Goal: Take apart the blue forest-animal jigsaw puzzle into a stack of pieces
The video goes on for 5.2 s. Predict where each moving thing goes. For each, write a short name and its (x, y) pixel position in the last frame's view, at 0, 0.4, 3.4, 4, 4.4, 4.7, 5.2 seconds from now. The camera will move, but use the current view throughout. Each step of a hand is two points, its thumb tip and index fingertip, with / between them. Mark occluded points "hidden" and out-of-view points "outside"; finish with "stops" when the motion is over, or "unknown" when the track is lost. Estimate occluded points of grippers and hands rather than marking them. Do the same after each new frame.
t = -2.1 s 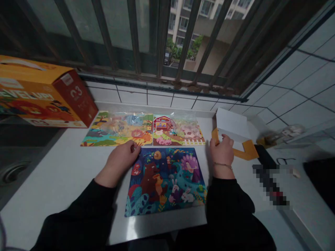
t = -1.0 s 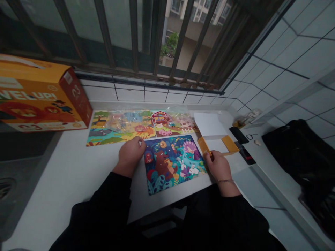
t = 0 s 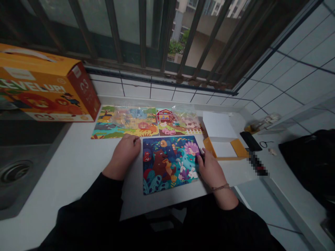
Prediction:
blue forest-animal jigsaw puzzle: (171, 163) (162, 164) stops
left hand: (139, 140)/(140, 141) (132, 138)/(131, 143) (145, 142)/(144, 141) stops
right hand: (199, 155)/(200, 150) (189, 145)/(190, 143) (185, 136)/(184, 138) (182, 139)/(182, 140) (181, 140)/(181, 140) (179, 141)/(180, 139) (178, 142)/(179, 140)

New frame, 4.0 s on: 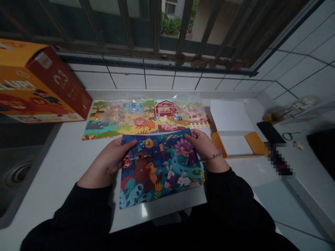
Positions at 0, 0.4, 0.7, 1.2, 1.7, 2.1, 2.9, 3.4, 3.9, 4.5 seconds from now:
right hand: (184, 136)/(185, 136) (183, 137)/(184, 137) (181, 138)/(183, 135) (180, 140)/(181, 137) (180, 138)/(182, 134) (181, 138)/(184, 135) (179, 139)/(181, 134) (177, 140)/(179, 135) (180, 140)/(180, 134) (187, 133)/(186, 129)

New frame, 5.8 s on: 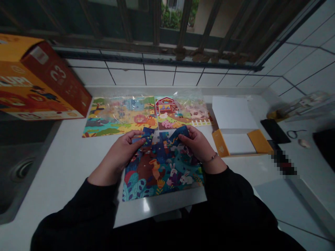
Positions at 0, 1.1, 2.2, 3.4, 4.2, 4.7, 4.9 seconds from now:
stack of jigsaw pieces: (181, 135) (161, 138) (161, 140) (164, 142) (167, 145) (163, 144) (171, 145)
left hand: (148, 139)/(144, 134) (166, 142)/(162, 139) (158, 143)/(160, 135) (165, 147)/(162, 131) (171, 149)/(167, 138) (172, 154)/(169, 140) (173, 157)/(174, 143)
right hand: (178, 137)/(179, 134) (168, 134)/(170, 132) (169, 138)/(167, 137) (161, 147)/(163, 142) (171, 129)/(173, 129) (165, 135)/(165, 136) (173, 130)/(176, 140)

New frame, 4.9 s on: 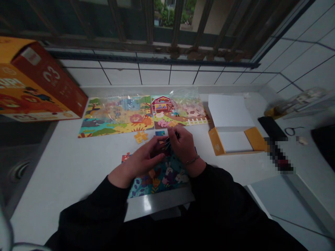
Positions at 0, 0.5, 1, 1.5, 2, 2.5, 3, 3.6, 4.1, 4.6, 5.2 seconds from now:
stack of jigsaw pieces: (165, 144) (159, 145) (158, 142) (170, 145) (170, 147) (167, 146) (162, 140) (162, 141) (161, 144) (157, 141) (171, 132)
left hand: (167, 157)/(169, 142) (161, 157)/(160, 145) (162, 149)/(160, 144) (144, 141)/(138, 137) (149, 147)/(152, 150) (158, 146)/(161, 142) (160, 148)/(163, 135) (162, 146)/(163, 136) (162, 148)/(162, 140) (159, 147)/(154, 137) (161, 147)/(156, 135)
right hand: (167, 129)/(170, 139) (161, 136)/(166, 139) (161, 134)/(165, 141) (168, 128)/(173, 139) (169, 129)/(171, 139) (170, 128)/(171, 138) (160, 136)/(164, 136) (168, 130)/(167, 129) (175, 127)/(174, 129) (163, 138)/(161, 139) (168, 130)/(172, 130)

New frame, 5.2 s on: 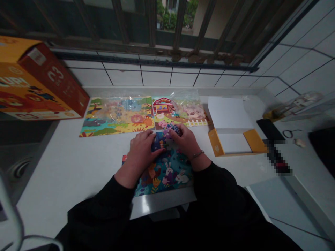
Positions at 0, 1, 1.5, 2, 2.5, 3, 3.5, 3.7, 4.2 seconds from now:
blue forest-animal jigsaw puzzle: (160, 170) (160, 170) (160, 170) (160, 170) (160, 170) (160, 170) (160, 170) (161, 164) (161, 163)
stack of jigsaw pieces: (172, 132) (168, 131) (167, 136) (164, 141) (164, 139) (163, 140) (163, 140) (167, 136) (167, 136)
left hand: (162, 148)/(157, 136) (154, 138)/(152, 133) (160, 148)/(157, 139) (163, 153)/(156, 141) (160, 147)/(156, 138) (158, 143)/(153, 136) (156, 141)/(153, 136) (158, 141)/(155, 136) (161, 144)/(156, 144)
right hand: (169, 130)/(172, 130) (169, 127)/(169, 130) (166, 133)/(169, 133) (161, 143)/(165, 135) (161, 142)/(163, 134) (164, 141)/(163, 133) (162, 143)/(162, 136) (167, 135)/(165, 130) (166, 137)/(165, 130)

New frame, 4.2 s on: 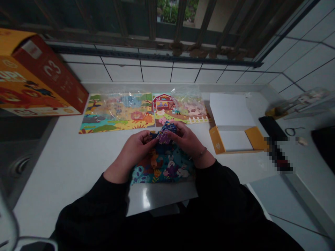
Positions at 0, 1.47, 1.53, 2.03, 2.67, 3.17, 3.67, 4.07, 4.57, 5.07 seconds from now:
stack of jigsaw pieces: (167, 133) (170, 132) (168, 133) (166, 134) (167, 131) (168, 130) (164, 134) (159, 138) (161, 142) (165, 134)
left hand: (161, 141)/(156, 141) (158, 137)/(156, 138) (159, 137)/(157, 138) (159, 138)/(158, 130) (164, 148)/(160, 150) (164, 147)/(163, 149) unknown
right hand: (166, 134)/(165, 127) (173, 125)/(169, 129) (171, 127)/(167, 128) (167, 131)/(164, 129) (173, 125)/(168, 124) (172, 124)/(170, 123) (164, 133)/(164, 127) (159, 144)/(156, 127) (157, 150)/(155, 128) (162, 138)/(165, 131)

